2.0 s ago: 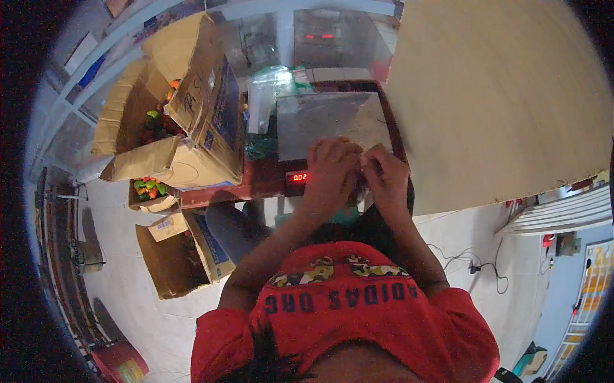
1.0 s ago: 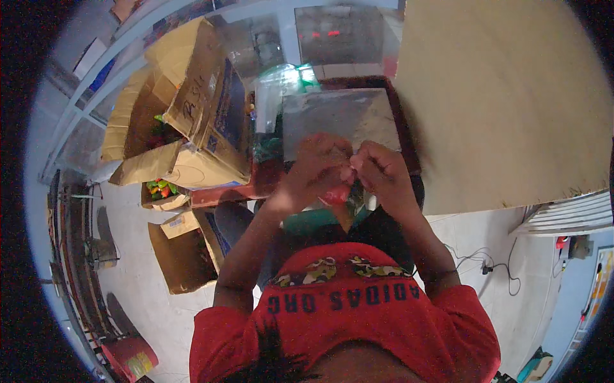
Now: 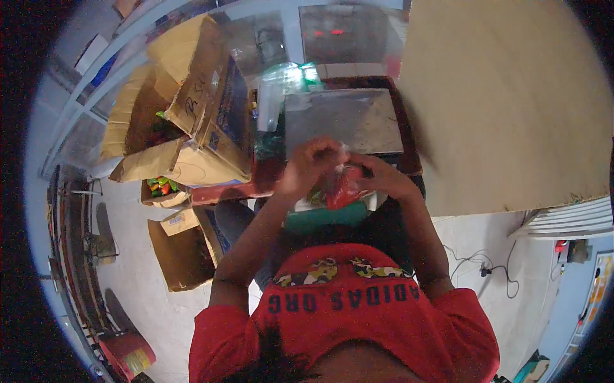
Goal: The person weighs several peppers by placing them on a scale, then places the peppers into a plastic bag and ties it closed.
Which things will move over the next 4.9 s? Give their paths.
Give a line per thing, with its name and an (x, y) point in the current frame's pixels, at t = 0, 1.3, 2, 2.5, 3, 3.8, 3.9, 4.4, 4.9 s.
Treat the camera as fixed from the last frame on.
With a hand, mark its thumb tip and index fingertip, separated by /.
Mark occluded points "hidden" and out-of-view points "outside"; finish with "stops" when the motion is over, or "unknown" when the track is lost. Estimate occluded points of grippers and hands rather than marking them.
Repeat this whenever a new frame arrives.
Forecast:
clear plastic bag filled with peppers: (338, 186) (328, 184) (306, 171) (168, 248) (196, 237) hidden hidden hidden hidden
empty clear plastic bag: hidden hidden hidden hidden hidden (270, 93) (270, 95) (267, 76) (333, 121)
left hand: (341, 156)/(340, 152) (331, 141)/(330, 137) (306, 177)/(316, 160) (167, 243)/(172, 238) (186, 242)/(189, 242) (272, 109)/(269, 105) (270, 99)/(267, 93) (259, 42)/(259, 34) (339, 107)/(341, 101)
right hand: (350, 187)/(340, 160) (333, 156)/(325, 156) (332, 158)/(326, 152) (360, 167)/(353, 163) (363, 166)/(354, 163) (365, 185)/(366, 187) (363, 184)/(365, 187) (364, 179)/(365, 178) (347, 130)/(354, 118)

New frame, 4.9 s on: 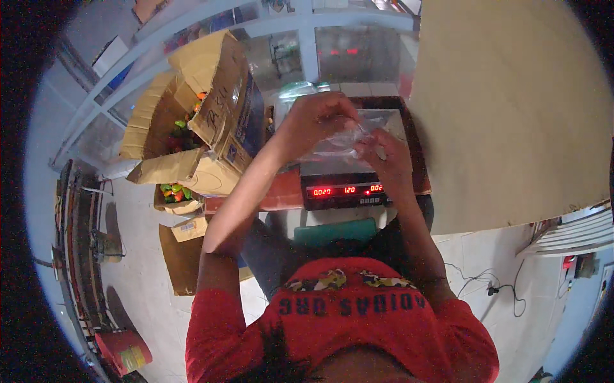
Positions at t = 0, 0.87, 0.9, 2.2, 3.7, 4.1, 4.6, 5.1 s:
empty clear plastic bag: (345, 140) (353, 155) (356, 150) (330, 196) (330, 202) (332, 202) (343, 202) (344, 200)
left hand: (350, 127)/(353, 121) (315, 153)/(319, 151) (314, 152)/(318, 149) (325, 162)/(327, 163) (326, 176)/(331, 185) (333, 177)/(334, 181) (342, 183)/(338, 184) (339, 178)/(340, 180)
right hand: (358, 149)/(365, 138) (403, 145)/(392, 146) (402, 147)/(393, 146) (344, 172)/(345, 170) (343, 173)/(344, 170) (345, 172)/(346, 167) (354, 179)/(359, 173) (357, 176)/(354, 172)

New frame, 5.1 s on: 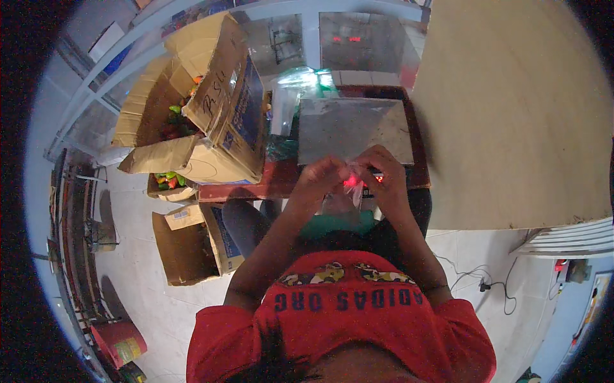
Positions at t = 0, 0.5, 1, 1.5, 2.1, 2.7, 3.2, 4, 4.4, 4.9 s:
empty clear plastic bag: (345, 192) (348, 189) (348, 188) (347, 186) (348, 175) (347, 168) (336, 169) (345, 181) (344, 179) (354, 174)
left hand: (342, 170)/(343, 172) (348, 170)/(347, 166) (346, 167)/(344, 161) (349, 171)/(343, 168) (337, 163)/(335, 155) (341, 161)/(341, 152) (315, 168)/(313, 166) (325, 180)/(326, 167) (322, 184)/(315, 179) (328, 188)/(324, 181)
right hand: (361, 169)/(358, 164) (363, 168)/(367, 160) (361, 166)/(365, 165) (364, 165)/(365, 166) (367, 163)/(366, 166) (367, 163)/(363, 169) (358, 180)/(361, 171) (370, 171)/(369, 160) (368, 174)/(362, 161) (377, 157)/(377, 151)

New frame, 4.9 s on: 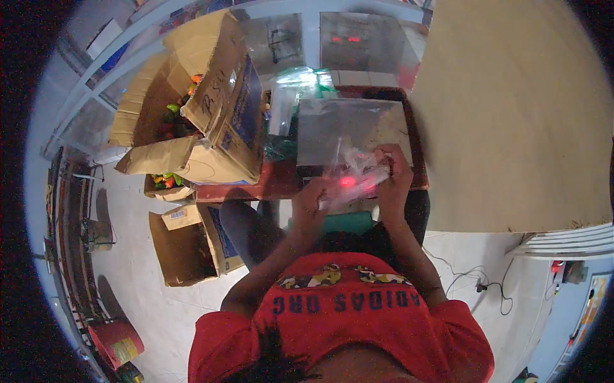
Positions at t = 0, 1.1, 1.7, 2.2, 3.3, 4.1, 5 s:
empty clear plastic bag: (353, 176) (344, 172) (346, 171) (368, 198) (367, 192) (366, 198) (392, 191)
left hand: (328, 190)/(323, 183) (310, 174)/(302, 182) (315, 200)/(307, 188) (179, 93)/(178, 90) (228, 69)/(230, 62) (226, 70)/(227, 62) (205, 103)/(205, 91)
right hand: (377, 159)/(377, 153) (378, 163)/(384, 149) (384, 142)/(387, 135) (397, 166)/(397, 157) (388, 158)/(388, 157) (384, 160)/(384, 159) (421, 166)/(419, 162)

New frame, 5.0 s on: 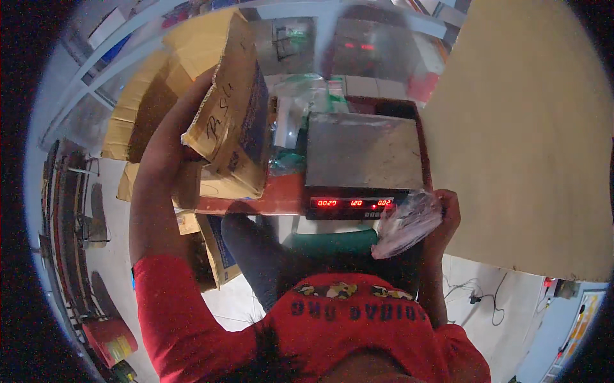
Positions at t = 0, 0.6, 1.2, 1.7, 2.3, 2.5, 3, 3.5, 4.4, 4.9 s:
empty clear plastic bag: (407, 223) (400, 224) (393, 225) (395, 229) (396, 235) (401, 235) (423, 231) (423, 231) (423, 231) (428, 230)
handful of green peppers: hidden hidden hidden hidden (153, 70) (165, 46) (380, 148) (379, 144) (381, 137) (381, 137)
left hand: (210, 112)/(210, 98) (230, 94)/(231, 82) unknown
right hand: (438, 199)/(437, 195) (428, 195)/(426, 190) (419, 195)/(419, 194) (424, 199)/(421, 197) (420, 202)/(420, 197) (431, 202)/(429, 198) (455, 206)/(453, 203) (455, 204)/(448, 204) (454, 203)/(448, 203) (461, 203)/(455, 202)

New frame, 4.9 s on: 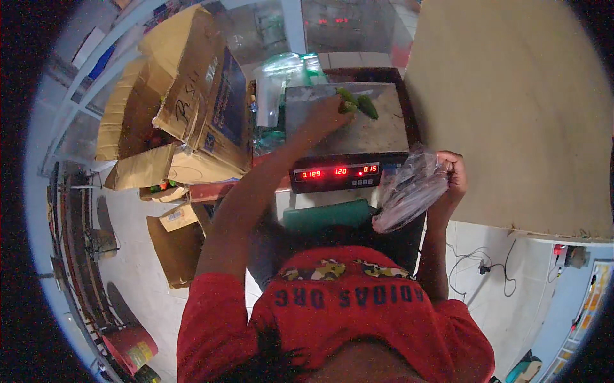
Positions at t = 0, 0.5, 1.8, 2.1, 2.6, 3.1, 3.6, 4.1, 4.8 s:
empty clear plastic bag: (412, 191) (398, 189) (390, 191) (386, 191) (390, 194) (394, 192) (410, 189) stops
green pepper: (345, 108) (135, 48) hidden hidden hidden hidden hidden hidden hidden
handful of orange and green peppers: hidden hidden hidden hidden hidden (139, 102) (222, 54) (352, 123) (349, 119)
left hand: (354, 118)/(343, 105) (140, 45)/(132, 36) (186, 106)/(181, 104) (180, 112)/(175, 111) (177, 117)/(172, 116) (140, 89)/(142, 93) (209, 38)/(217, 38) (354, 120)/(355, 109) (349, 121)/(337, 102)
right hand: (445, 159)/(439, 159) (431, 154)/(427, 152) (413, 156)/(412, 153) (412, 155)/(410, 153) (418, 159)/(415, 156) (421, 159)/(418, 155) (443, 159)/(439, 158) (443, 161)/(442, 157) (439, 160)/(436, 157)

